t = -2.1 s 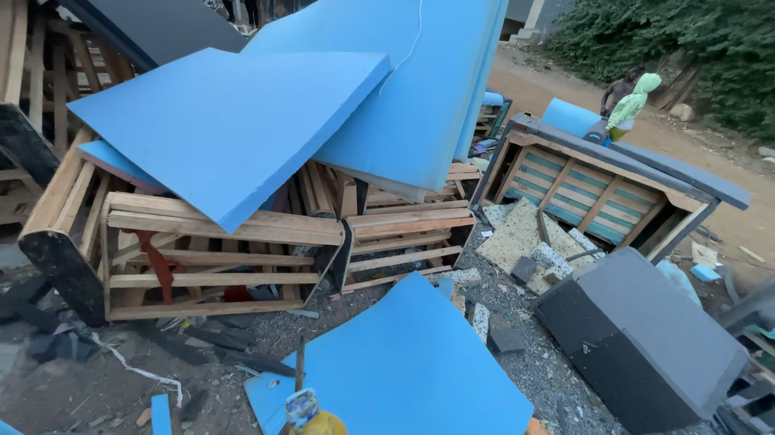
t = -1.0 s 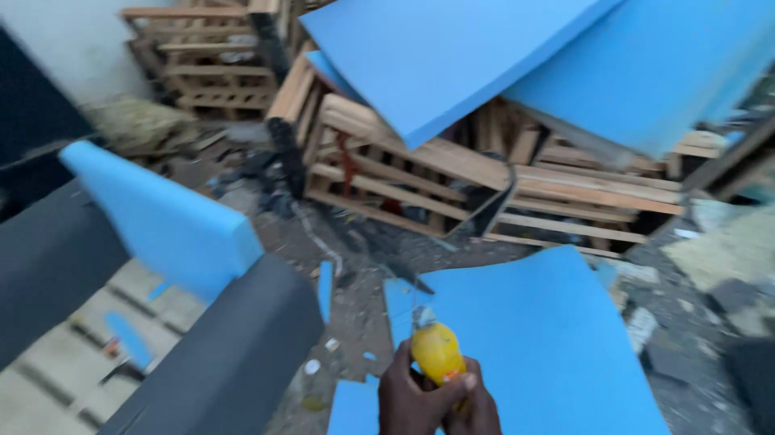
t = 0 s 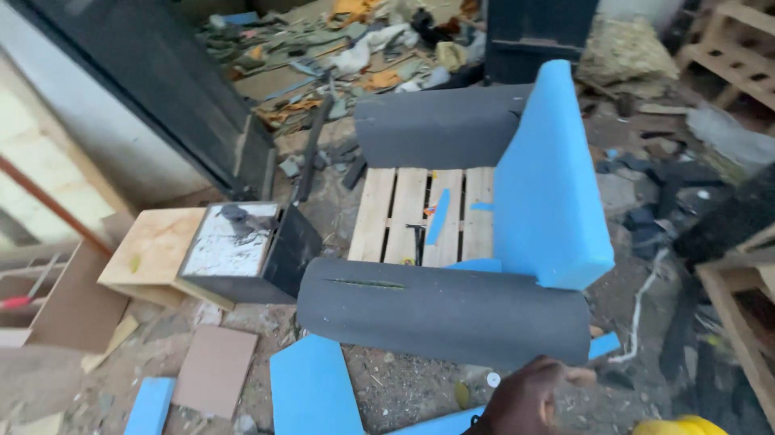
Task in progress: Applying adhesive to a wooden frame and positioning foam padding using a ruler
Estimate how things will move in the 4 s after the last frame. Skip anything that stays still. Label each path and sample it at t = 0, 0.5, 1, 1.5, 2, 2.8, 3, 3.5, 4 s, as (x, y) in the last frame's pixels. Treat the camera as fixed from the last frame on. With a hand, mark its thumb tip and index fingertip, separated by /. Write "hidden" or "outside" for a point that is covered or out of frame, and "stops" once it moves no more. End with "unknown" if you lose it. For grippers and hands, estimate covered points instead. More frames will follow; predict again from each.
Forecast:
yellow plastic glue bottle: outside (439, 382) (381, 310) (319, 265) (345, 177) (325, 121) (327, 91) (356, 115) (360, 62)
thin metal hacksaw blade: outside (364, 364) (299, 334) (206, 293) (294, 179) (324, 107) (333, 82) (346, 70) (336, 34)
left hand: (574, 376)/(589, 374) (375, 393)/(385, 371) (312, 374)/(314, 357) (206, 313)/(223, 302) (277, 196)/(292, 208) (313, 116)/(319, 119) (322, 91)/(316, 97) (331, 72)/(344, 82) (338, 32)/(341, 38)

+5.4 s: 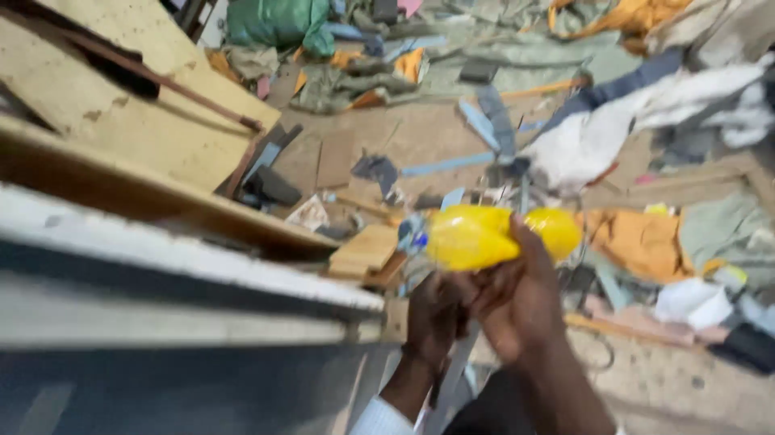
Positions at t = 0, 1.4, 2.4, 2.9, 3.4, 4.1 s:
yellow plastic glue bottle: (490, 238) outside outside outside outside outside
thin metal hacksaw blade: (453, 369) outside outside outside outside outside
left hand: (462, 284)/(459, 287) outside outside outside outside outside
right hand: (517, 223)/(492, 221) outside outside outside outside outside

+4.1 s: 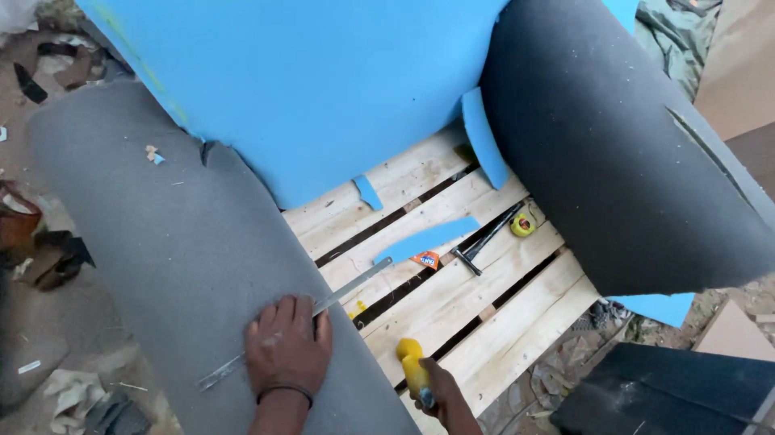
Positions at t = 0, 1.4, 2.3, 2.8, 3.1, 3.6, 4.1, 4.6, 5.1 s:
yellow plastic glue bottle: (415, 371) (425, 356) stops
thin metal hacksaw blade: (303, 317) (321, 295) (269, 241) (268, 246) (267, 248) (262, 246) (264, 241) (259, 240) (271, 232)
long tapered blue foam strip: (426, 242) (436, 241) (445, 193) (489, 172) (484, 198) (473, 184) (512, 279) (553, 381) (553, 381)
small blue foam scrap: (367, 192) (367, 192) (429, 167) hidden hidden hidden hidden hidden hidden
wide curved blue foam offcut: (483, 138) (483, 138) (483, 138) (483, 118) (453, 178) (448, 157) hidden hidden hidden
orange label wrapper: (426, 260) (426, 260) (433, 190) (473, 170) (470, 200) (460, 182) hidden hidden hidden
green-brown leaf: (465, 152) (465, 152) (465, 152) (465, 152) (465, 152) (440, 177) hidden hidden hidden
yellow tape measure: (523, 224) (523, 224) (523, 224) (523, 224) (523, 224) (523, 224) (523, 224) (518, 248) (510, 232)
left hand: (322, 315)/(310, 308) (328, 296)/(316, 288) (302, 238)/(281, 232) (297, 245)/(276, 247) (297, 250)/(274, 250) (299, 245)/(278, 244) (302, 239)/(276, 229) (301, 239)/(268, 229) (310, 232)/(282, 226)
right hand: (418, 357)/(412, 377) (426, 276)/(426, 236) (438, 192)/(437, 169) (473, 170)/(480, 149) (477, 195)/(470, 171) (469, 185)/(473, 171) (576, 335)/(594, 312) (511, 259)/(516, 240) (487, 254)/(481, 247)

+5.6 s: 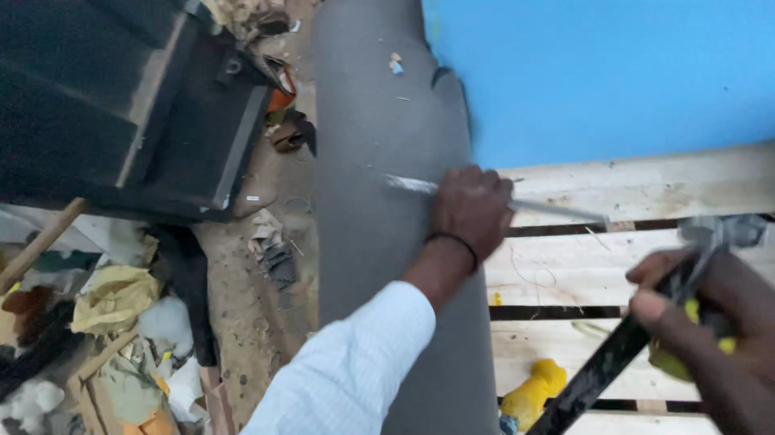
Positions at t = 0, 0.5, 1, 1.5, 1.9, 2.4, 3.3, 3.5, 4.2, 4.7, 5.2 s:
yellow plastic glue bottle: (533, 393) (533, 393) (533, 393) (520, 387) (659, 358) (659, 262) (559, 289) (554, 264) (520, 193) (499, 174) (646, 192)
thin metal hacksaw blade: (496, 201) (448, 289) (446, 289) (450, 290) (438, 186) (436, 192) (438, 199) (441, 199) (449, 202) stops
black-handled metal hammer: (630, 338) (352, 130) (347, 137) stops
yellow tape measure: (690, 342) (413, 144) (373, 106) (365, 108) stops
left hand: (506, 212)/(498, 201) (496, 314)/(486, 293) (484, 298)/(487, 293) (463, 301)/(456, 287) (456, 194)/(447, 181) (456, 194)/(450, 189) (461, 194)/(452, 190) (462, 195)/(453, 191) (470, 195)/(463, 195) (467, 202)/(459, 198) (466, 197)/(459, 201)
right hand: (631, 294)/(631, 280) (343, 85)/(372, 90) (367, 107)/(407, 40) (518, 369)/(522, 392) (617, 352)/(631, 339) (616, 256)/(657, 266) (532, 299)/(558, 294) (518, 270)/(545, 269) (503, 208)/(515, 206) (480, 189)/(499, 179) (621, 200)/(649, 197)

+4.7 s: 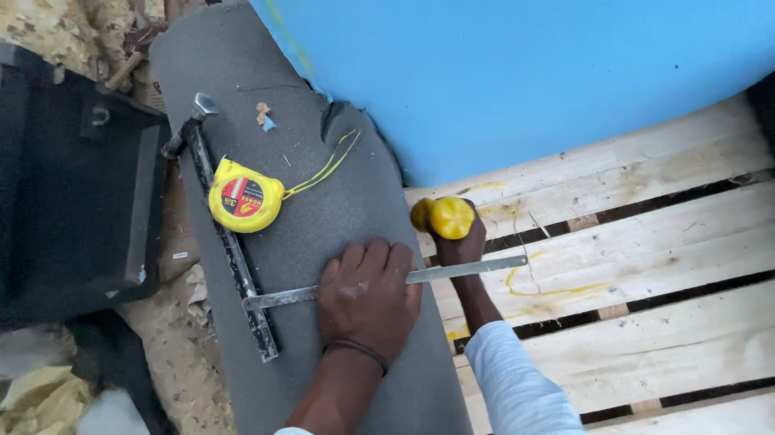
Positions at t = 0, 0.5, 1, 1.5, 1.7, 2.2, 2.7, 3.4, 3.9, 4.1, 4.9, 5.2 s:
yellow plastic glue bottle: (443, 217) (600, 199) (633, 189) outside outside (739, 194) (686, 225) (774, 237) outside outside outside (746, 98)
thin metal hacksaw blade: (387, 280) (383, 282) (369, 280) (347, 270) (351, 257) (367, 250) (357, 254) (602, 382) (594, 389) stops
left hand: (410, 270)/(399, 270) (408, 266)/(399, 275) (399, 263)/(388, 271) (389, 260)/(372, 257) (392, 251)/(371, 244) (369, 249)/(349, 261) (356, 255)/(339, 270) (634, 379)/(608, 384) (618, 390)/(587, 383) stops
right hand: (429, 219)/(448, 202) (584, 197)/(612, 188) (623, 182)/(653, 176) outside outside (716, 206)/(754, 190) (678, 232)/(702, 219) (758, 237)/outside outside outside (750, 150)/outside (716, 102)/(765, 85)

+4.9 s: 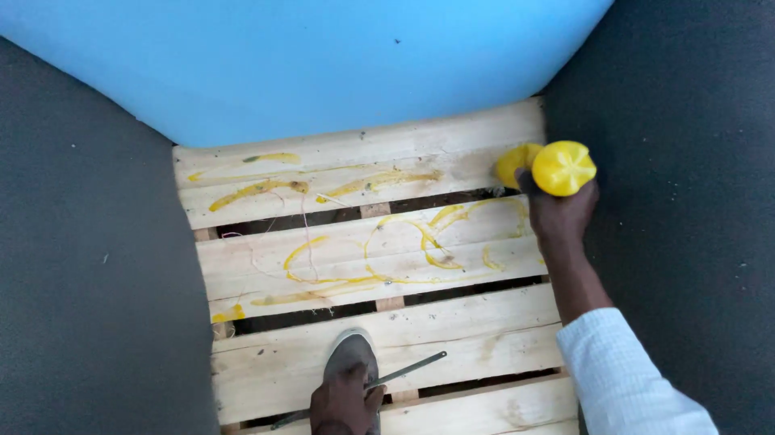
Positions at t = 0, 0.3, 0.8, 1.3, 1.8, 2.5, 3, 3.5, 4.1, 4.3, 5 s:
yellow plastic glue bottle: (549, 168) (535, 115) (536, 113) (445, 183) (491, 138) (451, 134) (235, 159) (254, 236) (364, 236) (315, 251) (261, 367)
thin metal hacksaw blade: (363, 388) (364, 390) (365, 390) (370, 391) (376, 387) (393, 379) (405, 363) (284, 383) outside outside outside
left hand: (383, 389)/(364, 380) (383, 390)/(367, 377) (381, 393)/(363, 381) (384, 391)/(369, 377) (388, 391)/(372, 380) outside/(393, 422) (442, 434)/(428, 419) (286, 417)/(288, 420) outside outside outside
right hand: (519, 168)/(559, 154) (507, 114)/(552, 104) (525, 115)/(544, 114) (425, 181)/(455, 172) (467, 135)/(498, 125) (472, 107)/(464, 109) (215, 178)/(233, 141) (227, 239)/(257, 230) (348, 246)/(372, 221) (297, 263)/(324, 236) (232, 390)/(267, 349)

